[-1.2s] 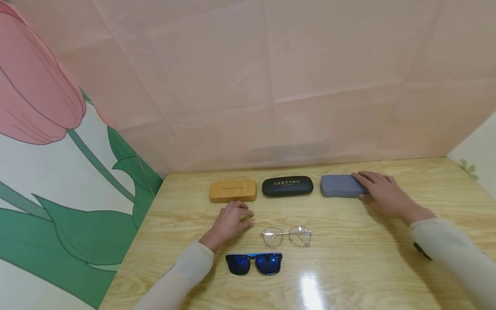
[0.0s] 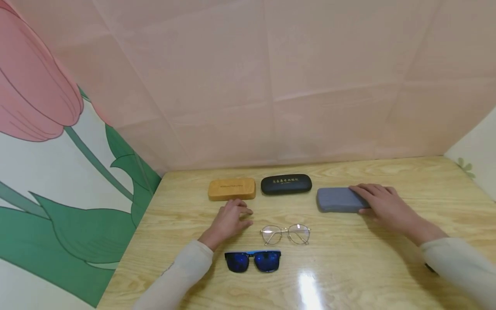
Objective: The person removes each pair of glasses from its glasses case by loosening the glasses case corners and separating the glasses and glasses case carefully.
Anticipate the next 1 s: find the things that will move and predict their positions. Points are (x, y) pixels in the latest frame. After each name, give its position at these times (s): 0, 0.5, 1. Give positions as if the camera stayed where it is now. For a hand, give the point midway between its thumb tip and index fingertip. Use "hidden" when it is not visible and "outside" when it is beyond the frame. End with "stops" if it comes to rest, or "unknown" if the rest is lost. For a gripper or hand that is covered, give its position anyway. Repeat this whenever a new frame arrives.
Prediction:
blue-gray glasses case: (346, 200) (333, 202) (315, 204)
right hand: (364, 200) (350, 202) (332, 202)

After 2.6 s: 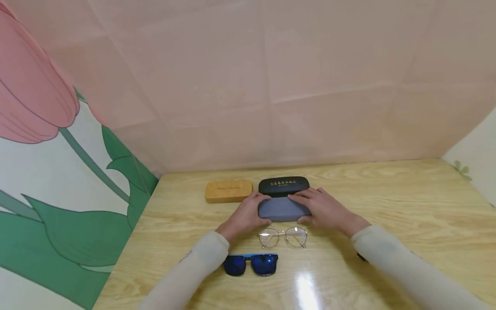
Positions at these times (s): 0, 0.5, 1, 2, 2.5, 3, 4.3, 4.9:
blue-gray glasses case: (284, 209) (285, 209) (285, 209) (285, 208) (285, 205) (286, 199) (276, 198) (277, 198)
right hand: (302, 210) (305, 210) (305, 209) (305, 201) (305, 199) (308, 191) (294, 209) (295, 209)

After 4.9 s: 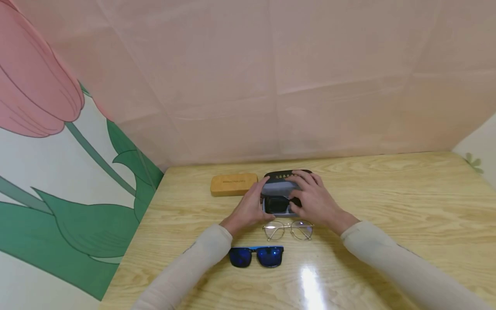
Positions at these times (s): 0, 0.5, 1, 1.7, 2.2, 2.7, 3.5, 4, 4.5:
blue-gray glasses case: (282, 192) (283, 191) (283, 192) (288, 196) (290, 198) stops
black rectangular sunglasses: (290, 203) (292, 201) (297, 202) (310, 211) (315, 225) (321, 242) (322, 247) stops
right hand: (300, 203) (302, 201) (307, 203) (321, 212) (326, 227) (331, 242) (330, 248) (337, 217) (327, 188)

